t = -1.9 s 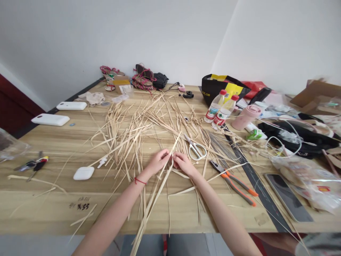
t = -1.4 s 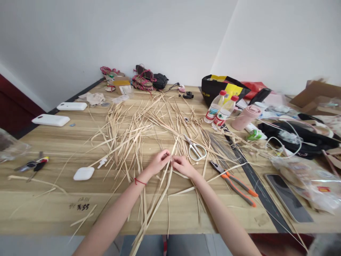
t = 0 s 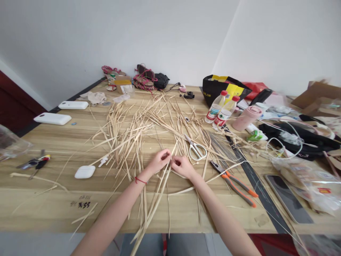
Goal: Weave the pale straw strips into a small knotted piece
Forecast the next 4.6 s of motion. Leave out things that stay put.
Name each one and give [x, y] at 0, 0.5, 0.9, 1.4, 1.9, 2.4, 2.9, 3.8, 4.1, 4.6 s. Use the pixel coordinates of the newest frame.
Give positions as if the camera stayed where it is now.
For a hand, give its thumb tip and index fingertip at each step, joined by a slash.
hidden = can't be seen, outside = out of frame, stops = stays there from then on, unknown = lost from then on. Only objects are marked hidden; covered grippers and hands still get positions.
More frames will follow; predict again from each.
bunch of pale straw strips being woven: [164, 177] [163, 177] [164, 178] [162, 179] [160, 179] [161, 179] [160, 180] [154, 179] [155, 179] [156, 177]
left hand: [171, 158]/[172, 159] [171, 158]/[171, 159] [173, 161]/[172, 163] [172, 161]/[171, 163] [172, 159]/[172, 161] [172, 161]/[172, 163] [173, 162]/[172, 164] [170, 159]/[169, 161] [169, 158]/[168, 160] [169, 152]/[170, 149]
right hand: [173, 164]/[176, 167] [174, 160]/[175, 163] [175, 159]/[175, 162] [176, 158]/[175, 160] [173, 161]/[174, 165] [174, 161]/[175, 164] [175, 159]/[175, 164] [182, 154]/[181, 158] [187, 151]/[185, 155] [187, 146]/[183, 146]

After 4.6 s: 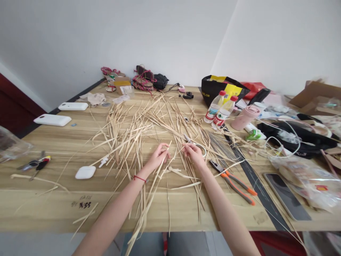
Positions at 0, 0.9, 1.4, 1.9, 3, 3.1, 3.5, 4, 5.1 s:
white-handled scissors: [193, 144] [193, 144] [193, 145] [199, 152] [195, 157] stops
left hand: [169, 152]/[170, 149] [173, 160]/[172, 161] [169, 155]/[168, 158] [172, 156]/[170, 158] stops
right hand: [186, 146]/[183, 145] [189, 145]/[188, 140] [195, 151]/[194, 144] [199, 156]/[194, 149] [198, 162]/[191, 154] [198, 162]/[191, 154] [197, 160]/[190, 157] [198, 160]/[191, 157] [195, 162]/[188, 156]

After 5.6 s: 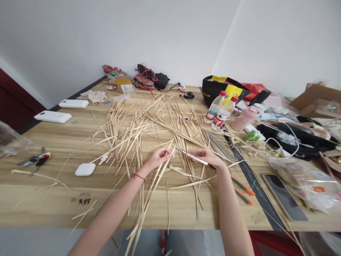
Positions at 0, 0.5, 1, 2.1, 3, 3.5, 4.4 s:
right hand: [194, 161]/[188, 154] [194, 157]/[188, 151] [193, 164]/[187, 156] [192, 162]/[186, 159] [190, 163]/[185, 157] [189, 162]/[185, 158] [189, 154]/[188, 150]

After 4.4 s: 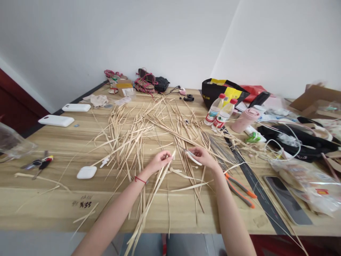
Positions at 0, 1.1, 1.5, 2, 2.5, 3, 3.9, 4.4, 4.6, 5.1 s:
white-handled scissors: [191, 156] [191, 147] stops
left hand: [172, 159]/[171, 160] [164, 149]/[165, 141] [164, 149]/[167, 146] [171, 155]/[172, 156] stops
right hand: [189, 156]/[188, 152] [208, 143]/[210, 139] [198, 146]/[205, 137] [174, 155]/[173, 153] [173, 156]/[171, 156] [173, 155]/[171, 155] [171, 159]/[170, 160] stops

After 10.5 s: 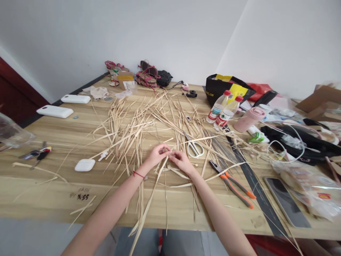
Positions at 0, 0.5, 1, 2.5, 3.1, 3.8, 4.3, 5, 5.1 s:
right hand: [170, 157]/[169, 158] [170, 156]/[170, 158] [167, 159]/[168, 160] [170, 158]/[170, 159] [167, 159]/[167, 160] [170, 156]/[169, 158] [171, 154]/[170, 159] [175, 150]/[170, 160] [174, 150]/[171, 159]

